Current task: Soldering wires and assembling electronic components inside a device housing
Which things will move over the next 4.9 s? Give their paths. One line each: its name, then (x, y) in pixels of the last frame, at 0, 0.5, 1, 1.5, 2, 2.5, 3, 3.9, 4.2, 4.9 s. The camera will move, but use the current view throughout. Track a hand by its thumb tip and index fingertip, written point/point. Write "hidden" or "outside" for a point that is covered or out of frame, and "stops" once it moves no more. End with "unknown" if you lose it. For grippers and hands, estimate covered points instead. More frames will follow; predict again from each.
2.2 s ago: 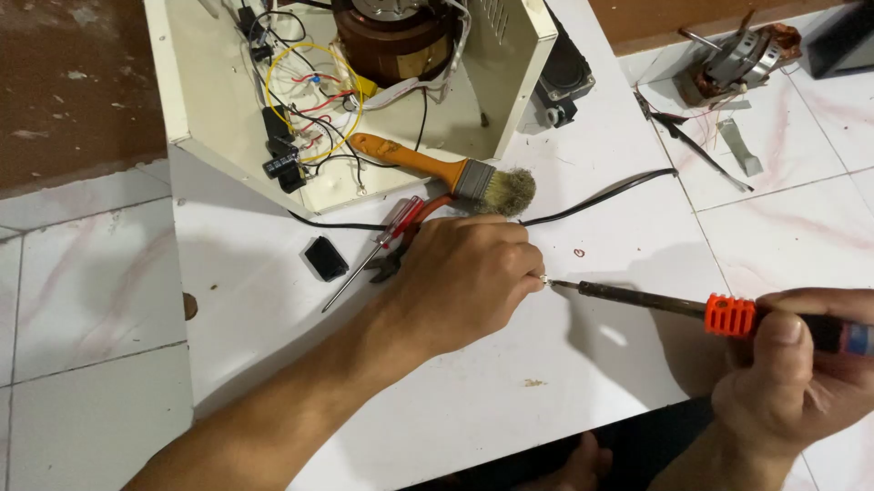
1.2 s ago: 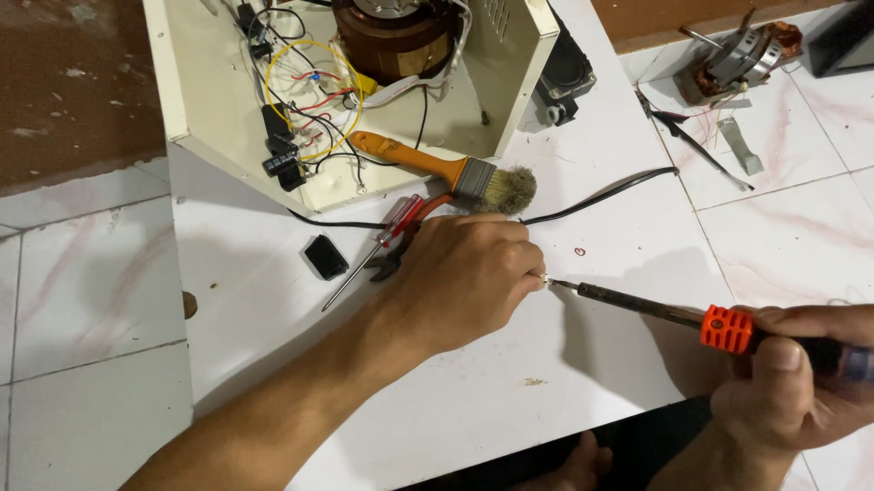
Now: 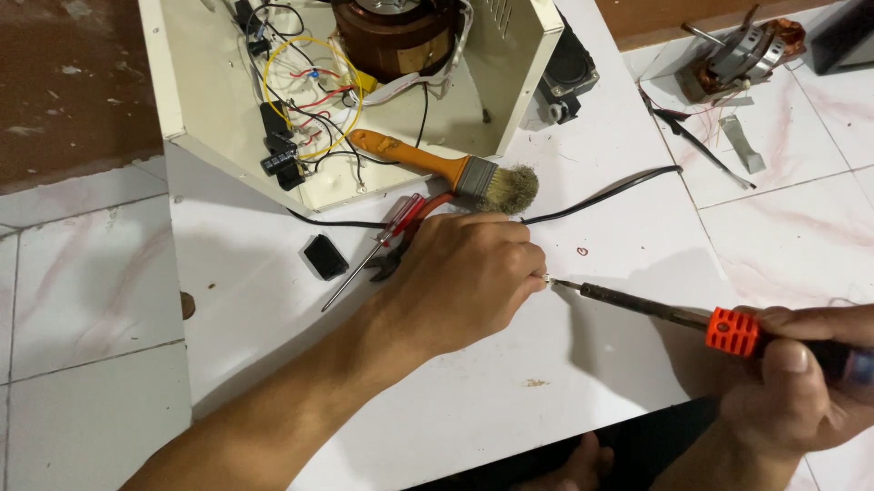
soldering iron with orange handle: (727, 330) (726, 329) (731, 320) (726, 321) (731, 324) (733, 299) (654, 303) (614, 299) stops
small metal terminal with white sleeve: (546, 278) (544, 277) (546, 277) (548, 277) (548, 277) (571, 259) (559, 223) (548, 215) stops
left hand: (541, 281)/(516, 283) (540, 278)/(514, 282) (541, 280)/(518, 279) (540, 280)/(517, 281) (541, 278)/(515, 280) (559, 257)/(554, 260) (539, 232)/(533, 234) (529, 223)/(528, 228) stops
right hand: (800, 341)/(775, 329) (788, 342)/(780, 330) (796, 337)/(787, 320) (800, 339)/(781, 322) (799, 346)/(779, 326) (766, 354)/(780, 324) (649, 335)/(660, 340) (613, 339)/(601, 341) (609, 335)/(598, 341) (612, 467)/(600, 345)

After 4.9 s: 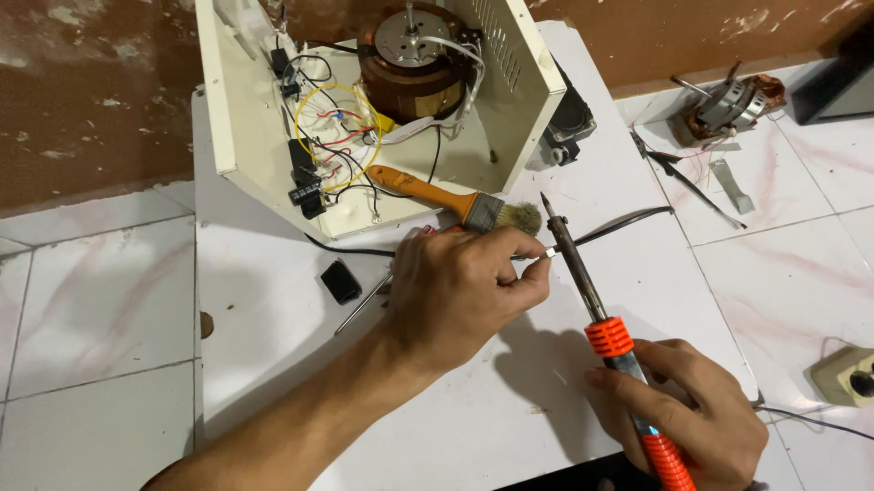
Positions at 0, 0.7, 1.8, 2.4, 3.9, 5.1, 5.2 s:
left hand: (531, 254)/(532, 260) (532, 255)/(534, 266) (541, 258)/(541, 274) stops
right hand: outside/(598, 374) (603, 372)/(600, 376) (610, 372)/(609, 373) (608, 370)/(591, 376) (612, 368)/(612, 380) (607, 452)/(591, 379) (598, 404)/(591, 379)

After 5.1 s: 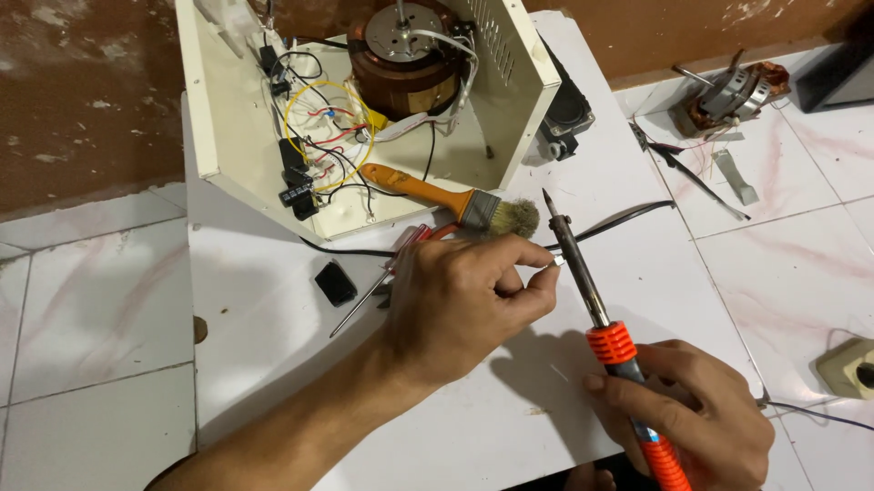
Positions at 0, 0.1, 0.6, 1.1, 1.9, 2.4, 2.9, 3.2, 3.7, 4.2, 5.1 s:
soldering iron with orange handle: (610, 340) (610, 340) (612, 340) (612, 341) (615, 340) (616, 340) (615, 340) (653, 338) (625, 336) (635, 341) (645, 338)
small metal terminal with white sleeve: (559, 261) (560, 260) (561, 259) (560, 258) (562, 257) (563, 257) (562, 257) (562, 255) (562, 254) (558, 243) (460, 187)
left hand: (541, 262)/(540, 272) (542, 262)/(543, 272) (546, 263)/(543, 272) (545, 263)/(543, 271) (547, 261)/(546, 269) (547, 260)/(545, 269) (548, 262)/(545, 271) (549, 260)/(543, 267) (544, 258)/(543, 266) (540, 251)/(538, 250) (455, 191)/(448, 182)
right hand: (606, 456)/(591, 380) (598, 406)/(590, 380) (603, 374)/(595, 372) (604, 374)/(597, 372) (602, 363)/(603, 369) (603, 365)/(604, 369) (601, 365)/(604, 369) (658, 399)/(643, 366) (628, 369)/(621, 367) (641, 382)/(636, 369) (636, 387)/(652, 369)

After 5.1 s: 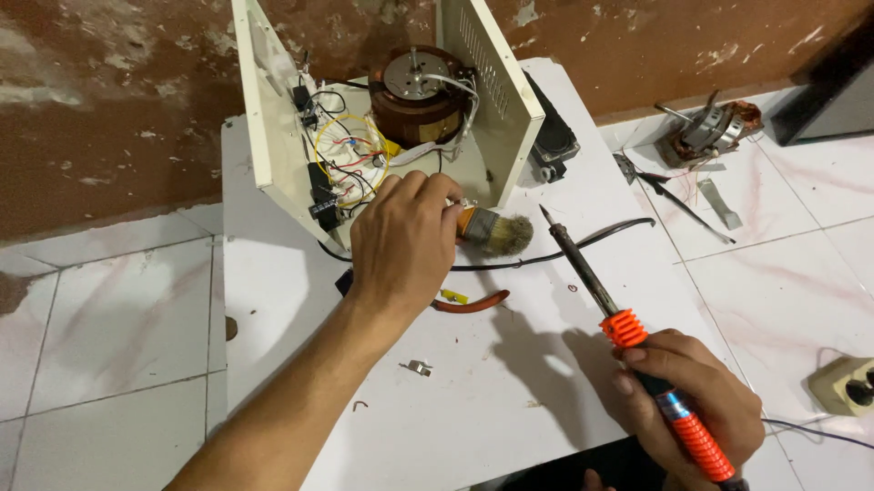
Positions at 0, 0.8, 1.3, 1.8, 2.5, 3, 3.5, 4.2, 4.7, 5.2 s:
soldering iron with orange handle: (624, 330) (631, 328) (595, 344) (609, 348) (659, 344) (662, 343) (650, 343) (623, 355) (628, 357) (639, 359)
small metal terminal with white sleeve: (463, 203) (484, 235) (488, 239) (488, 238) (541, 228) hidden hidden (513, 197) (509, 202) (507, 203)
paintbrush with orange handle: (462, 221) (465, 224) (467, 228) (468, 228) (509, 245) stops
left hand: (459, 207)/(453, 198) (477, 233)/(477, 228) (477, 235)/(476, 234) (476, 233)/(477, 233) (532, 246)/(534, 236) unknown
right hand: (618, 374)/(631, 357) (653, 383)/(635, 356) (611, 383)/(597, 365) (630, 384)/(611, 372) (693, 393)/(656, 371) (697, 403)/(658, 371) (680, 386)/(646, 375) (670, 371)/(637, 385) (677, 375)/(641, 387) (695, 384)/(650, 394)

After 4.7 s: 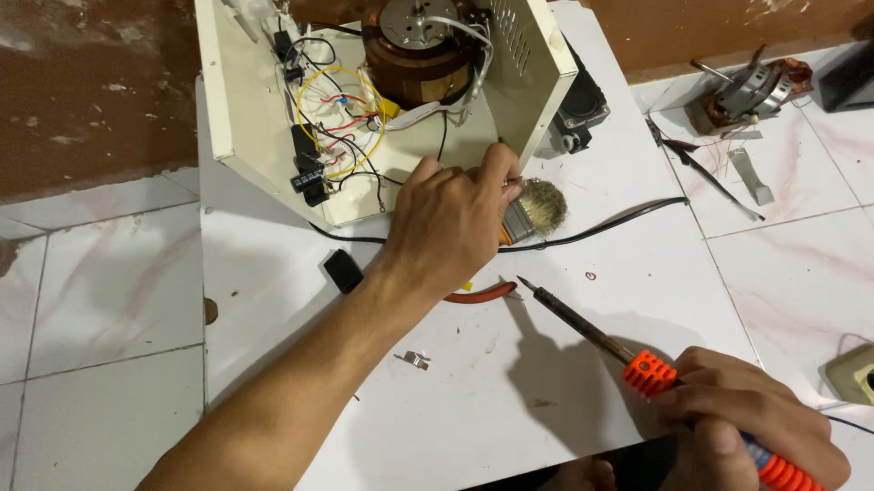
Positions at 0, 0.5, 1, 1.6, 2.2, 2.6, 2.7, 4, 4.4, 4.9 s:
soldering iron with orange handle: (651, 375) (662, 375) (657, 357) (608, 352) (597, 347) (595, 348) (595, 349) (589, 344) (585, 344) (581, 345)
small metal terminal with white sleeve: (519, 181) (517, 183) (518, 223) (505, 230) stops
left hand: (515, 181)/(502, 184) (516, 182)/(503, 183) (511, 221)/(509, 216) (487, 229)/(486, 231) (491, 222)/(487, 236) (499, 225)/(493, 233) (500, 225)/(495, 233) (498, 227)/(492, 235) (495, 225)/(484, 239) (500, 229)/(492, 235)
right hand: (713, 406)/(663, 407) (731, 413)/(672, 414) (697, 395)/(657, 389) (623, 406)/(614, 384) (605, 392)/(601, 385) (604, 391)/(597, 389) (603, 388)/(595, 389) (594, 378)/(591, 389) (588, 379)/(586, 397) (583, 379)/(579, 391)

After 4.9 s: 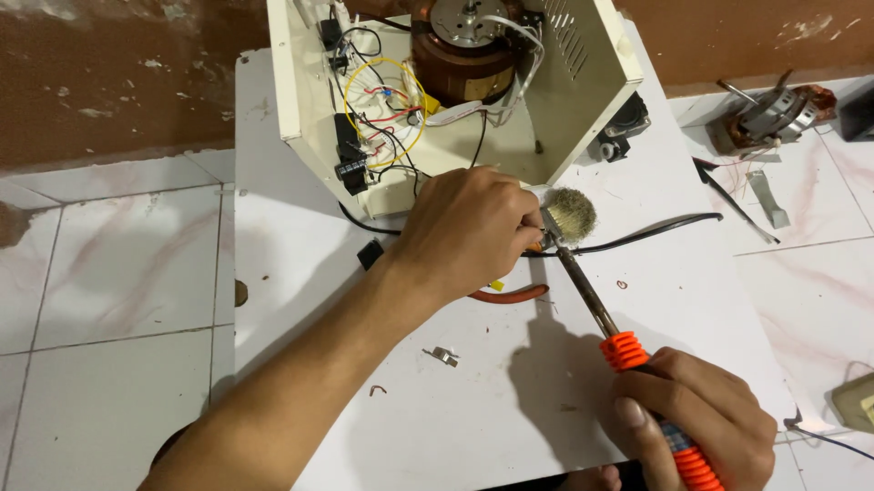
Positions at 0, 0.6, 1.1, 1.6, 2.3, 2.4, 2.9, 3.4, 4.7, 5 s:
right hand: (627, 385)/(619, 397) (636, 395)/(622, 401) (634, 394)/(621, 402) (644, 394)/(630, 404) (639, 394)/(623, 401) (636, 397)/(620, 400) (607, 397)/(608, 401) (603, 399)/(605, 403) (623, 398)/(617, 409) (619, 394)/(610, 400)

